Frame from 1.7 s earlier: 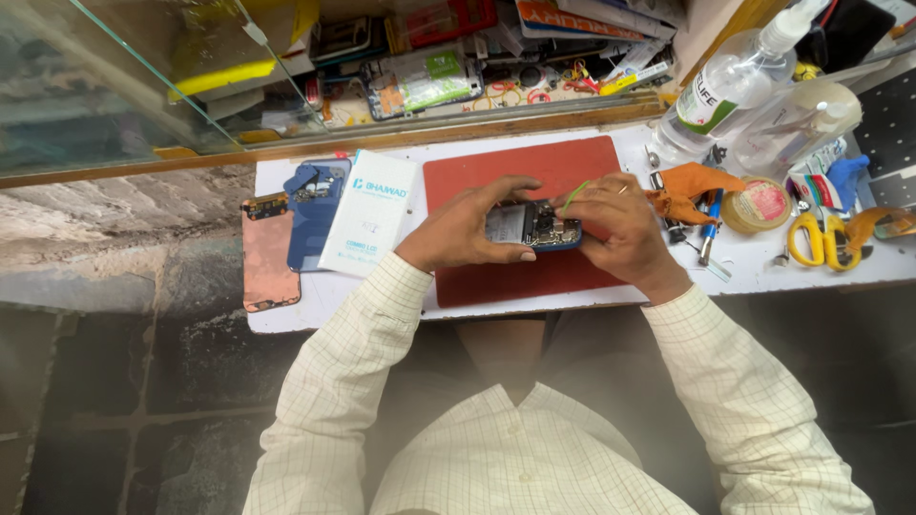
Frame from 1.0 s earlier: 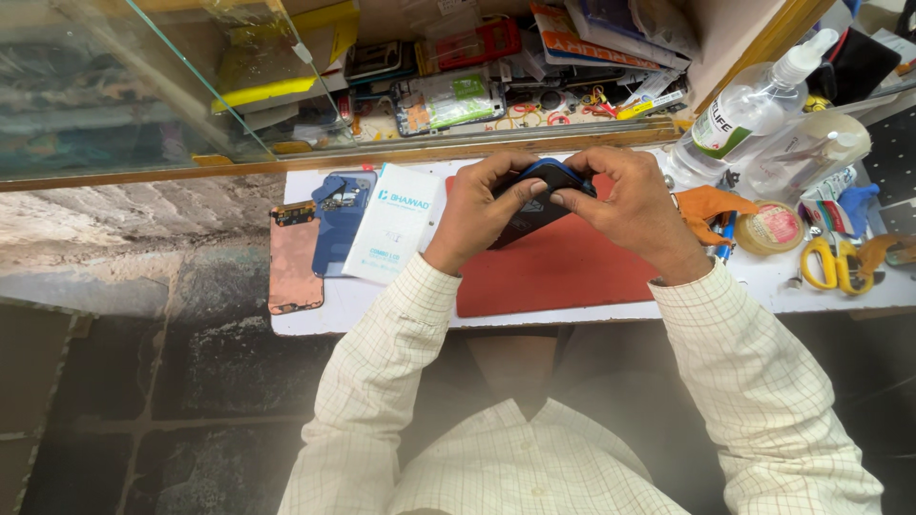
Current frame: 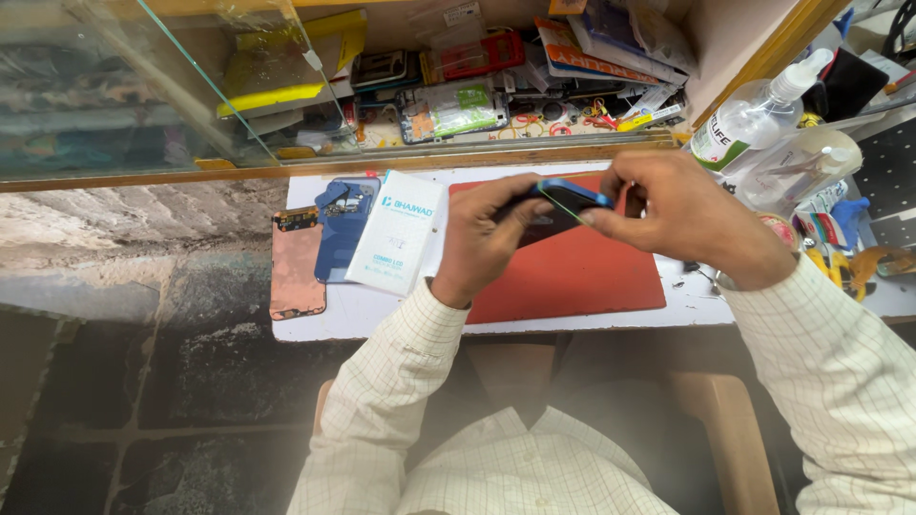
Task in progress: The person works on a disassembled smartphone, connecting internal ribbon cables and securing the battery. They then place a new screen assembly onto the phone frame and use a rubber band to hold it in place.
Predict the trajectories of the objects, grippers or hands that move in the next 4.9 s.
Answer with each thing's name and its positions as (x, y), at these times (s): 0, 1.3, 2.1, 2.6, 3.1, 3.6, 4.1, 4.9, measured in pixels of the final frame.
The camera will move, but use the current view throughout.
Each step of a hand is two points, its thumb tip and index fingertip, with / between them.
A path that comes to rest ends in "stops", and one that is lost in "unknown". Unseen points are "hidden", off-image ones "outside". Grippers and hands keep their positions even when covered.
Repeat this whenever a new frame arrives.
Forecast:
blue smartphone with black screen: (560, 209) (509, 248) (542, 257) (490, 223) (502, 224) (521, 243) (521, 252) (547, 218)
green rubber band: (561, 205) (554, 251) (627, 250) (577, 239) (572, 227) (538, 191) (536, 191) (559, 167)
left hand: (540, 202)/(544, 179) (467, 220)/(474, 203) (502, 268)/(505, 246) (536, 261)/(557, 240) (541, 242)/(555, 226) (507, 188)/(516, 173) (509, 195)/(511, 171) (531, 170)/(534, 149)
right hand: (584, 225)/(603, 199) (632, 276)/(658, 284) (632, 264)/(645, 221) (562, 266)/(564, 214) (573, 243)/(598, 213) (565, 219)/(576, 179) (572, 207)/(572, 185) (583, 197)/(598, 178)

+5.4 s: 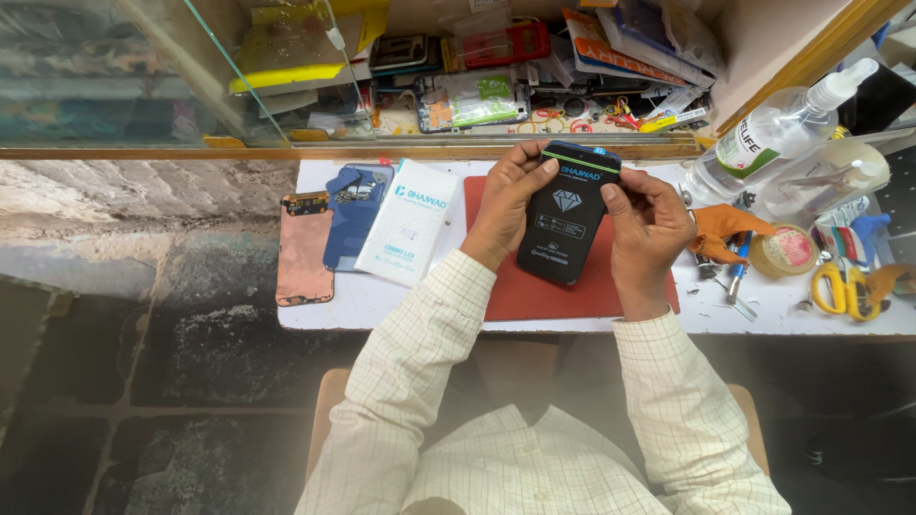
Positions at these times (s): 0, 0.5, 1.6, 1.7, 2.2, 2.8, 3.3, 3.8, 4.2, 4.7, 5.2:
blue smartphone with black screen: (567, 213) (561, 212) (561, 220) (562, 221) (576, 219) (576, 219) (573, 221) (554, 194) (566, 218) (557, 224) (558, 223)
green rubber band: (581, 162) (580, 160) (581, 179) (585, 182) (591, 196) (588, 197) (584, 196) (517, 146) (505, 189) hidden hidden
left hand: (555, 162)/(557, 144) (548, 146)/(560, 134) (546, 161)/(558, 150) (552, 168)/(561, 154) (573, 179)/(578, 169) (568, 182)/(576, 175) (562, 177)/(574, 172) (474, 150)/(496, 141) (527, 194)/(516, 179) (520, 208)/(516, 200) (522, 207)/(517, 202)
right hand: (608, 188)/(625, 172) (574, 208)/(580, 197) (573, 224)/(580, 213) (577, 221)/(582, 213) (625, 184)/(619, 197) (617, 183)/(617, 196) (615, 180)/(617, 198) (584, 237)/(599, 215) (597, 229)/(607, 218) (600, 209)/(601, 204) (599, 211)/(599, 206)

